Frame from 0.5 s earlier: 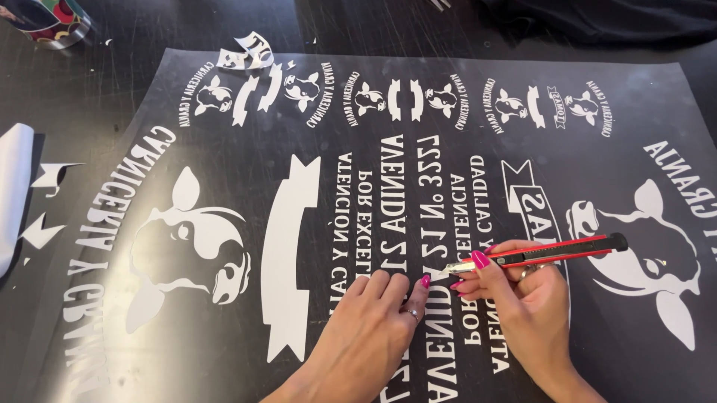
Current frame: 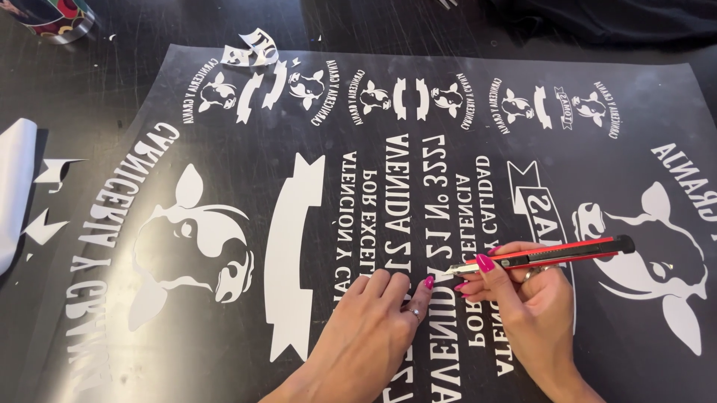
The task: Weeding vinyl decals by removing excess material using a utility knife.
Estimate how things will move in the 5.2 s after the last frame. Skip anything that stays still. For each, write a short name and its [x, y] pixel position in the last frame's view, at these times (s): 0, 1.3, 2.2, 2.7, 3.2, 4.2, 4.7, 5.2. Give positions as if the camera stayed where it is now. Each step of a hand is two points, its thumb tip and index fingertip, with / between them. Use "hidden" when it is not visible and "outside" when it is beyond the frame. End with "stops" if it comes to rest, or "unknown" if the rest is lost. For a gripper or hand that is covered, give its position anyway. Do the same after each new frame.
red and black utility knife: [543, 255] [535, 251] [536, 253] [538, 252] [545, 252] [578, 255] outside outside
left hand: [404, 320]/[429, 283] [401, 321]/[427, 283] [398, 318]/[427, 284] [400, 314]/[426, 283] [428, 282]/[435, 273] [422, 275]/[417, 284] outside outside
right hand: [484, 259]/[491, 258] [480, 257]/[479, 258] [479, 258]/[480, 261] [483, 258]/[482, 260] [487, 261]/[491, 259] [522, 250]/[521, 245] outside unknown

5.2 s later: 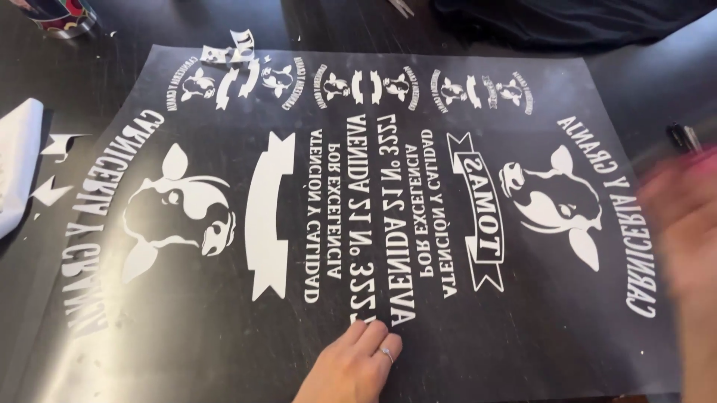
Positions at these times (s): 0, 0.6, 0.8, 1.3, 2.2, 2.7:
red and black utility knife: [586, 209] [545, 273] [541, 273] [539, 273] [547, 295] [548, 294]
left hand: [376, 352]/[388, 352] [432, 317]/[441, 294] [438, 313]/[442, 298] [436, 313]/[434, 309] [436, 316]/[430, 318] [428, 325]/[426, 330]

